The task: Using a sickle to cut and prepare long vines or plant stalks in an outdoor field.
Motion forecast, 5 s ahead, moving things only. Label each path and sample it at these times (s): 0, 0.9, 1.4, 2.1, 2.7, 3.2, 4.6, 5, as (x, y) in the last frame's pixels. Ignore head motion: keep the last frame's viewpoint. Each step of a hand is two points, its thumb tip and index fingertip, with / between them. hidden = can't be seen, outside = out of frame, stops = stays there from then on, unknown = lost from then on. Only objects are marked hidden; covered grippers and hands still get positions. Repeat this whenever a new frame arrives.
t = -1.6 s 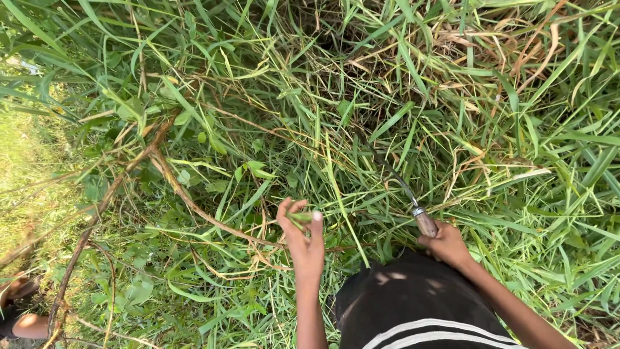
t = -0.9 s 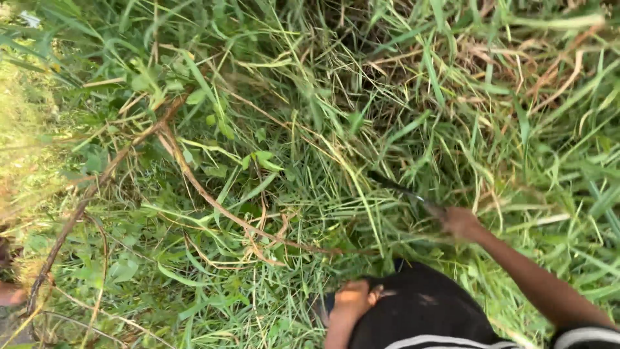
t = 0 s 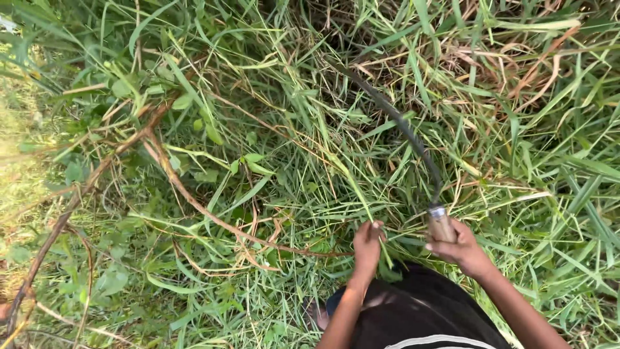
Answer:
curved sickle with wooden handle: (413, 142) (580, 152) (373, 180) (395, 97) (274, 90) (445, 125) (439, 86) (431, 132)
left hand: (377, 223)/(383, 225) (309, 241)/(293, 223) (382, 273)/(373, 250) (412, 197)/(409, 187) (370, 175)/(353, 161) (477, 171)/(470, 173) (448, 145)/(443, 143) (457, 185)/(455, 193)
right hand: (428, 250)/(433, 234) (482, 205)/(492, 189) (370, 209)/(369, 208) (397, 204)/(396, 191) (356, 180)/(356, 158) (443, 181)/(446, 163) (420, 162)/(423, 151) (432, 210)/(435, 197)

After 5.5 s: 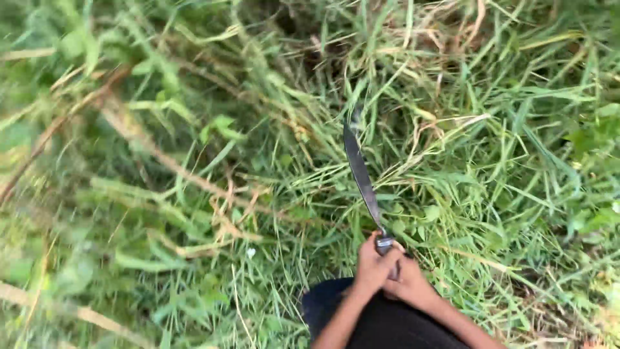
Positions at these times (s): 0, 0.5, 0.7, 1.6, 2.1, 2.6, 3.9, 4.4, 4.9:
curved sickle with wooden handle: (363, 183) (220, 270) (268, 237) (267, 213) (242, 221) (270, 210) (282, 232) (276, 226) (279, 221)
thin green grass blade: hidden hidden hidden (258, 144) (229, 154) (253, 170) (278, 252) (268, 279) (292, 276)
left hand: (398, 251)/(395, 248) (328, 260)/(322, 262) (339, 261)/(331, 264) (316, 259)/(307, 258) (298, 273)/(290, 270) (316, 267)/(309, 262) (291, 243)/(291, 227) (272, 281)/(268, 268) (292, 264)/(273, 261)
right hand: (381, 280)/(386, 268) (349, 274)/(332, 258) (326, 216)/(315, 205) (314, 166)/(308, 169) (338, 189)/(331, 185) (264, 169)/(252, 169) (302, 263)/(280, 229) (302, 257)/(282, 227) (304, 251)/(283, 220)

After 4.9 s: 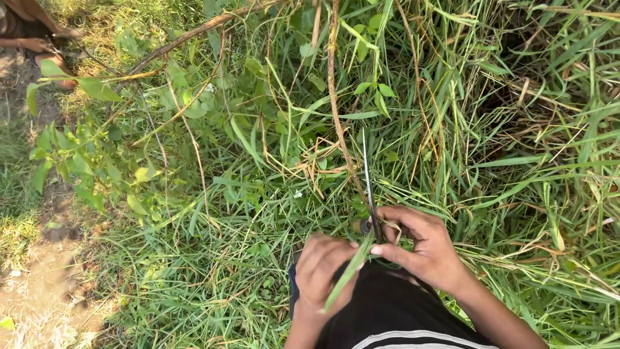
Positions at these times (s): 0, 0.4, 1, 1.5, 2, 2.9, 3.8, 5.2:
curved sickle with wooden handle: (373, 211) (370, 210) (370, 214) (379, 214) (365, 219) (394, 203) (399, 204) (409, 205)
thin green grass blade: (354, 266) (377, 275) (390, 273) (386, 268) (373, 227) (394, 190) (409, 188) hidden
left hand: (362, 258)/(352, 246) (375, 262)/(371, 245) (364, 242)/(356, 203) (371, 250)/(372, 238) (360, 239)/(345, 242) (357, 245)/(342, 242) (358, 259)/(348, 262) (372, 262)/(360, 266)
right hand: (376, 252)/(376, 213) (379, 245)/(375, 209) (380, 253)/(376, 214) (388, 255)/(377, 217) (388, 241)/(378, 211) (407, 208)/(406, 198) (422, 211)/(425, 223) (435, 187)/(421, 177)

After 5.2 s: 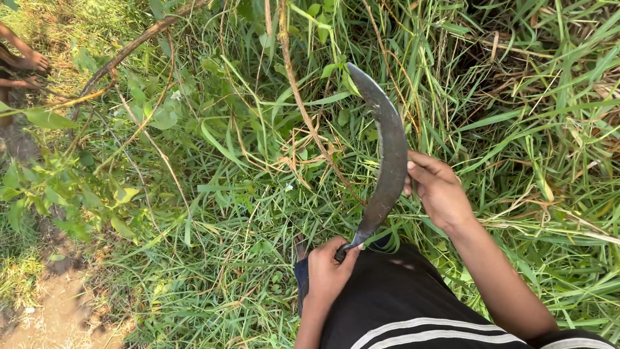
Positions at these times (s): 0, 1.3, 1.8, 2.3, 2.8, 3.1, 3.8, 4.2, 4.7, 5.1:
curved sickle with wooden handle: (388, 186) (401, 193) (405, 193) (410, 199) (408, 194) (405, 194) (403, 192) (406, 195) stops
thin green grass blade: hidden (378, 171) (390, 185) hidden hidden hidden hidden hidden hidden (417, 190)
right hand: (411, 165)/(397, 157) (395, 164)/(389, 163) (434, 155)/(408, 169) (409, 173)/(408, 177) (401, 184)/(406, 176) (401, 185)/(405, 177) (403, 186)/(400, 192) (413, 192)/(414, 203) (417, 198)/(422, 213) (429, 197)/(424, 208)

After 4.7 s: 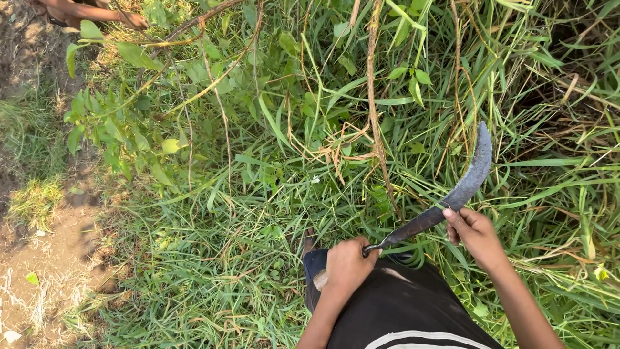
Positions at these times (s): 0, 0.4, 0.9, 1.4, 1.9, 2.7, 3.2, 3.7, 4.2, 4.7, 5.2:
curved sickle with wooden handle: (439, 212) (443, 209) (435, 202) (427, 195) (424, 191) (388, 201) (385, 198) (391, 195) (393, 195) (422, 191) (429, 211)
thin green grass blade: hidden (451, 205) (443, 193) (435, 181) (430, 178) (476, 183) (483, 177) (494, 188) (495, 205) hidden hidden
left hand: (378, 251)/(367, 253) (385, 252)/(372, 253) (392, 253)/(381, 256) (394, 249)/(385, 255) (396, 249)/(389, 257) (382, 235)/(374, 249) (379, 230)/(375, 246) (378, 229)/(379, 242) (380, 229)/(381, 239) (386, 246)/(388, 251) (387, 254)/(386, 253)
right hand: (449, 213)/(451, 230) (462, 214)/(455, 225) (457, 200)/(451, 209) (445, 186)/(442, 195) (439, 181)/(443, 191) (489, 191)/(484, 198) (490, 189)/(482, 189) (488, 196)/(485, 194) (495, 200)/(485, 202) (440, 210)/(436, 201) (419, 242)/(419, 234)

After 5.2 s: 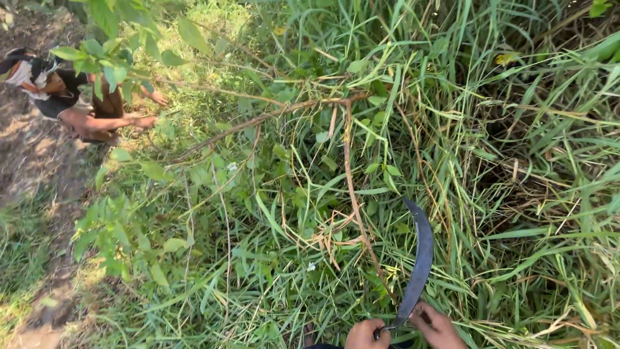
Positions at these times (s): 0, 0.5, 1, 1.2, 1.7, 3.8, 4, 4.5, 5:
curved sickle with wooden handle: (417, 284) (442, 303) (486, 262) (520, 275) outside hidden (528, 225) (464, 239) (466, 246)
tuft of green and dry grass: hidden hidden hidden hidden outside (475, 206) (396, 169) hidden hidden
long leafy grass stalk: hidden hidden hidden hidden hidden hidden hidden (359, 178) (345, 193)
left hand: (384, 333)/(382, 333) (397, 337)/(391, 335) (490, 316)/(477, 321) (516, 318)/(517, 315) (615, 201)/outside (499, 201)/(500, 203) (441, 156)/(431, 147) (373, 182)/(377, 187) (356, 190)/(355, 192)
right hand: (411, 320)/(410, 312) (388, 346)/(391, 307) (440, 339)/(461, 326) outside outside unknown

